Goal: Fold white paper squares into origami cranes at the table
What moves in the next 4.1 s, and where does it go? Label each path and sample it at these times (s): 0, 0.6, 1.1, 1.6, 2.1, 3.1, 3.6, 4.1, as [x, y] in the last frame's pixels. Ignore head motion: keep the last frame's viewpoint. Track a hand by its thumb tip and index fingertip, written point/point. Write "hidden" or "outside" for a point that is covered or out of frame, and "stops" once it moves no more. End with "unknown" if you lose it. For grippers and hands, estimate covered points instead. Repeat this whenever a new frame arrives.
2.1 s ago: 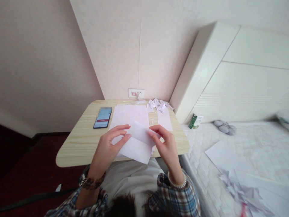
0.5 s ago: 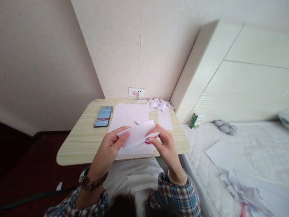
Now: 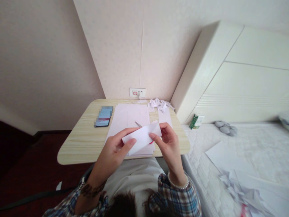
creased white paper square: [142, 137] [143, 141] [140, 147] [139, 147] [139, 147] [142, 143] [141, 139] [142, 133]
left hand: [136, 137]/[141, 131] [135, 135]/[141, 134] [139, 141]/[140, 146] [135, 137]/[135, 141] [135, 138]/[135, 142] [135, 135]/[135, 138] [134, 134]/[135, 136] [132, 133]/[132, 136]
right hand: [150, 133]/[155, 130] [158, 128]/[155, 134] [147, 134]/[144, 136] [145, 135]/[146, 145] [145, 135]/[145, 144] [147, 133]/[152, 141] [146, 135]/[149, 137] [143, 135]/[142, 127]

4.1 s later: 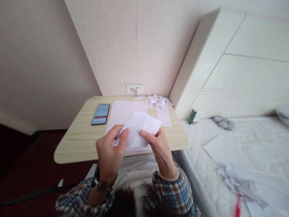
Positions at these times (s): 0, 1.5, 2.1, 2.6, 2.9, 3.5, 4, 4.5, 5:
creased white paper square: [139, 129] [134, 126] [135, 129] [137, 132] [137, 133] [141, 137] [140, 139] [140, 141] [138, 143]
left hand: [128, 129]/[128, 133] [121, 126]/[123, 129] [125, 125]/[125, 127] [130, 129]/[129, 136] [129, 128]/[130, 132] [139, 132]/[144, 124] [134, 130]/[140, 130] [135, 130]/[141, 130] [132, 129]/[138, 133]
right hand: [140, 131]/[139, 124] [132, 135]/[132, 128] [138, 132]/[138, 126] [148, 127]/[146, 129] [146, 128]/[146, 131] [142, 130]/[141, 130] [148, 127]/[151, 122] [148, 126]/[149, 132] [146, 128]/[148, 135]

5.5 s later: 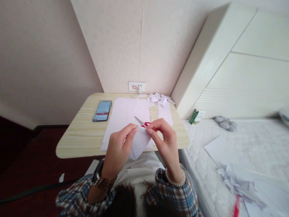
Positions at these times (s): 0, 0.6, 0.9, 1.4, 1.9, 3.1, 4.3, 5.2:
creased white paper square: [140, 141] [143, 140] [143, 141] [145, 140] [146, 137] [148, 136] [153, 134] [159, 131]
left hand: [136, 128]/[142, 134] [140, 130]/[144, 133] [139, 131]/[143, 134] [144, 133]/[146, 136] [145, 134]/[146, 136] [142, 132]/[145, 138] stops
right hand: [147, 128]/[147, 131] [156, 125]/[156, 129] [155, 125]/[154, 129] [156, 126]/[156, 130] [159, 124]/[158, 130] [163, 123]/[162, 129] [169, 122]/[167, 127] [177, 120]/[176, 125]

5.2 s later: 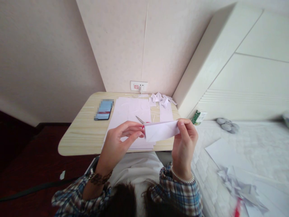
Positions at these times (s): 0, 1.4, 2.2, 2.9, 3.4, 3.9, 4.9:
creased white paper square: [161, 131] [140, 127] [140, 128] [142, 127] [148, 123] [150, 131] [146, 135]
left hand: [143, 132]/[143, 129] [128, 125]/[130, 118] [130, 122]/[128, 124] [131, 123]/[128, 128] [135, 120]/[135, 116] [140, 134]/[143, 121] [137, 128]/[138, 130]
right hand: [179, 120]/[178, 125] [143, 140]/[149, 117] [148, 134]/[146, 129] [151, 134]/[149, 132] [161, 126]/[158, 128] [161, 126]/[159, 129] [163, 126]/[164, 133]

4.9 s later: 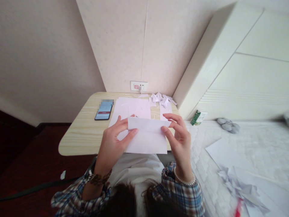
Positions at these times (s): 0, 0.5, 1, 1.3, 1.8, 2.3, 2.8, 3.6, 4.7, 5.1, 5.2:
creased white paper square: [146, 135] [142, 130] [143, 130] [141, 125] [143, 128] [148, 136] [147, 134] [143, 136] [142, 135] stops
left hand: [137, 128]/[138, 130] [133, 125]/[134, 122] [133, 125]/[134, 119] [133, 124]/[129, 118] [139, 126]/[135, 119] [142, 134]/[143, 127] [142, 138]/[143, 125] [142, 129]/[139, 127] [131, 124]/[128, 136] stops
right hand: [163, 126]/[163, 133] [163, 128]/[167, 118] [167, 129]/[168, 123] [168, 124]/[161, 131] [156, 128]/[155, 126] [155, 127]/[157, 129] [156, 127]/[155, 125] [149, 132]/[147, 126] [154, 131]/[147, 127] [153, 133]/[145, 127] [152, 134]/[144, 125]

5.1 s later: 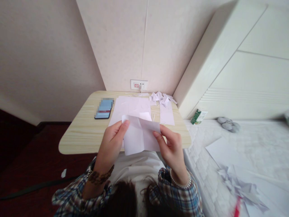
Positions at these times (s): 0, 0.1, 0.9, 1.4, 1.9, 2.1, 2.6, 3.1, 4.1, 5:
creased white paper square: [141, 134] [141, 134] [140, 132] [136, 133] [135, 132] [133, 133] [131, 133] [131, 133] [140, 146] [148, 141]
left hand: [130, 122]/[126, 135] [130, 121]/[127, 135] [140, 126]/[137, 123] [131, 120]/[134, 123] [125, 116]/[127, 127] [123, 117]/[125, 126] [121, 118]/[121, 126] [120, 117]/[122, 122] [143, 131]/[140, 144] [145, 138]/[144, 140]
right hand: [153, 132]/[145, 126] [152, 133]/[144, 124] [151, 133]/[142, 123] [152, 136]/[137, 128] [150, 140]/[132, 134] [150, 140]/[132, 133] [149, 143]/[128, 135] [146, 144]/[124, 136] [149, 132]/[146, 127] [163, 124]/[162, 129]

